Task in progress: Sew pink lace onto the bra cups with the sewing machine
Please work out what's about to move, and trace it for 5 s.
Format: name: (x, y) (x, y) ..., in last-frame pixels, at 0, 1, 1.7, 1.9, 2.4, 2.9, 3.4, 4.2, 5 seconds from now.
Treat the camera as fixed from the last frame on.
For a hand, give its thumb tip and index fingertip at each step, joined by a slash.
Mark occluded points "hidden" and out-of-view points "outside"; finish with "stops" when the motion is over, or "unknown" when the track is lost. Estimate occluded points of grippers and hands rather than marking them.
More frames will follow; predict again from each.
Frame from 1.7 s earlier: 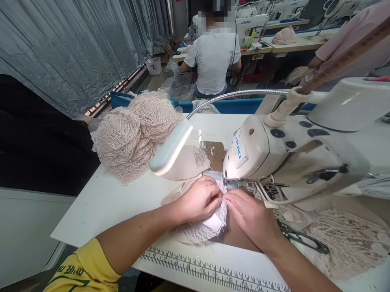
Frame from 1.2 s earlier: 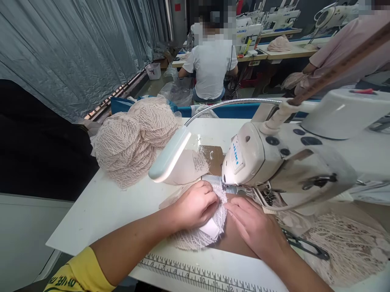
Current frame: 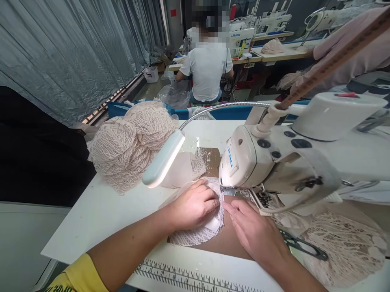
pink lace bra cup: (198, 222) (200, 213) (202, 203) (202, 201) (201, 195) (200, 187) (199, 180) (199, 180) (196, 175)
left hand: (217, 208)/(221, 205) (218, 205)/(225, 198) (216, 201)/(221, 192) (216, 204)/(221, 192) (213, 205)/(223, 198) (213, 203)/(223, 195) (218, 214)/(222, 198) (217, 207)/(224, 198) (213, 199)/(215, 187)
right hand: (239, 211)/(223, 204) (234, 205)/(223, 195) (233, 207)/(222, 197) (232, 206)/(222, 196) (234, 212)/(220, 203) (234, 206)/(222, 198) (237, 211)/(225, 202) (236, 214)/(222, 205) (237, 207)/(222, 197)

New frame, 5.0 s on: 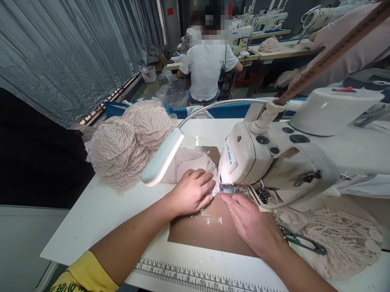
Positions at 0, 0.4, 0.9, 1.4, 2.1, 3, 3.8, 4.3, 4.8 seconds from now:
pink lace bra cup: (195, 174) (194, 184) (195, 189) (194, 188) (193, 185) (193, 180) (189, 171) (189, 181) (210, 236)
black thread snips: (299, 239) (299, 239) (299, 239) (299, 239) (299, 239) (299, 239) (299, 239) (271, 232) (258, 227)
left hand: (213, 197)/(215, 185) (213, 210)/(201, 198) (210, 211)/(206, 214) (217, 214)/(221, 208) (217, 210)/(221, 197) (211, 204)/(219, 197) (210, 194)/(212, 180) (199, 206)/(204, 209) (211, 226)/(217, 203)
right hand: (237, 204)/(222, 195) (236, 204)/(224, 195) (232, 209)/(221, 198) (230, 217)/(226, 223) (231, 214)/(224, 216) (233, 208)/(223, 205) (230, 206)/(220, 197) (276, 239)/(260, 224) unknown

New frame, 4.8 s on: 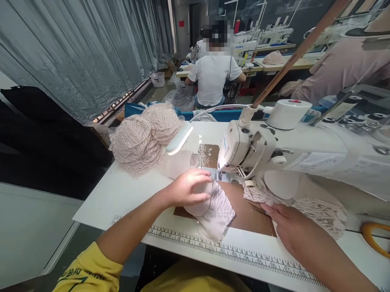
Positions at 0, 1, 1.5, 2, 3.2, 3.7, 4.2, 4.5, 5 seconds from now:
pink lace bra cup: (208, 206) (204, 224) (206, 212) (206, 214) (203, 220) (203, 223) (205, 225) stops
black thread snips: (247, 206) (225, 194) (230, 193) (229, 193) (223, 195) (221, 193) (218, 196) (221, 197) (221, 195)
left hand: (210, 199)/(215, 184) (210, 200)/(206, 197) (190, 184)/(187, 184) (208, 194)/(210, 177) (216, 197)/(214, 200) (211, 199)/(213, 198) (215, 202)/(206, 204) (215, 202)/(211, 203) (214, 200)/(213, 201)

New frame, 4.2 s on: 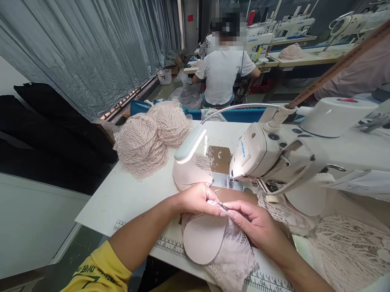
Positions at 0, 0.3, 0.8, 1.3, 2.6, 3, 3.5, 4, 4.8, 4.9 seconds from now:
pink lace bra cup: (215, 243) (216, 243) (218, 243) (218, 243) (219, 246) (220, 247) (220, 247) (225, 248) (220, 247) (219, 246)
left hand: (228, 216)/(216, 216) (228, 217)/(222, 215) (226, 214)/(224, 213) (227, 216)/(221, 216) (224, 215)/(213, 214) (225, 216)/(213, 214) (225, 218)/(213, 213) (204, 224)/(202, 219) (223, 214)/(223, 211) (223, 214)/(222, 210)
right hand: (228, 211)/(219, 207) (228, 210)/(221, 200) (233, 209)/(225, 203) (231, 212)/(222, 207) (229, 213)/(221, 206) (229, 212)/(220, 207) (225, 207)/(217, 203) (227, 213)/(226, 220) (233, 214)/(224, 206) (231, 216)/(222, 207)

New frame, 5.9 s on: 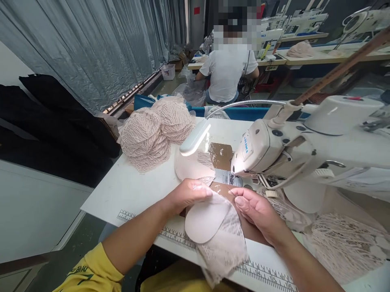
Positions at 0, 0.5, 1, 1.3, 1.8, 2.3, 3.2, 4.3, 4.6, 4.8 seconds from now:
pink lace bra cup: (214, 230) (209, 216) (211, 220) (211, 220) (225, 229) (230, 228) (255, 243) (249, 243) stops
pink lace bra cup: (194, 166) (194, 166) (194, 166) (194, 166) (194, 166) (186, 171) (192, 197) (186, 206) (194, 210) (194, 210)
black thread snips: (235, 195) (246, 197) (244, 198) (242, 193) (245, 205) (250, 207) (298, 231) (227, 201) (229, 191) (228, 192)
left hand: (217, 193)/(213, 196) (186, 186)/(184, 180) (218, 195)/(220, 186) (221, 196)/(221, 187) (196, 179)/(200, 172) (179, 168)/(181, 163) (203, 178)/(205, 168) (191, 193)/(193, 186) (206, 196)/(207, 187) (213, 199)/(213, 189)
right hand: (234, 197)/(227, 195) (236, 195)/(231, 201) (235, 197)/(228, 201) (234, 195)/(227, 193) (236, 204)/(237, 211) (239, 207)/(237, 211) (272, 225)/(271, 223) (218, 200)/(222, 207) (217, 192)/(216, 192) (218, 191)/(214, 194)

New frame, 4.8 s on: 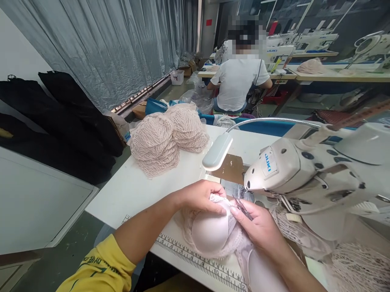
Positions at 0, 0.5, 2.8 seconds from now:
pink lace bra cup: (265, 271) (265, 271) (197, 233)
pink lace bra cup: (210, 228) (207, 226) (155, 222)
black thread snips: (243, 209) (242, 199) (223, 207)
left hand: (226, 215)/(225, 203) (232, 208)/(229, 207) (153, 203)/(150, 205)
right hand: (231, 206)/(225, 209) (247, 202)/(234, 194) (206, 199)/(199, 195)

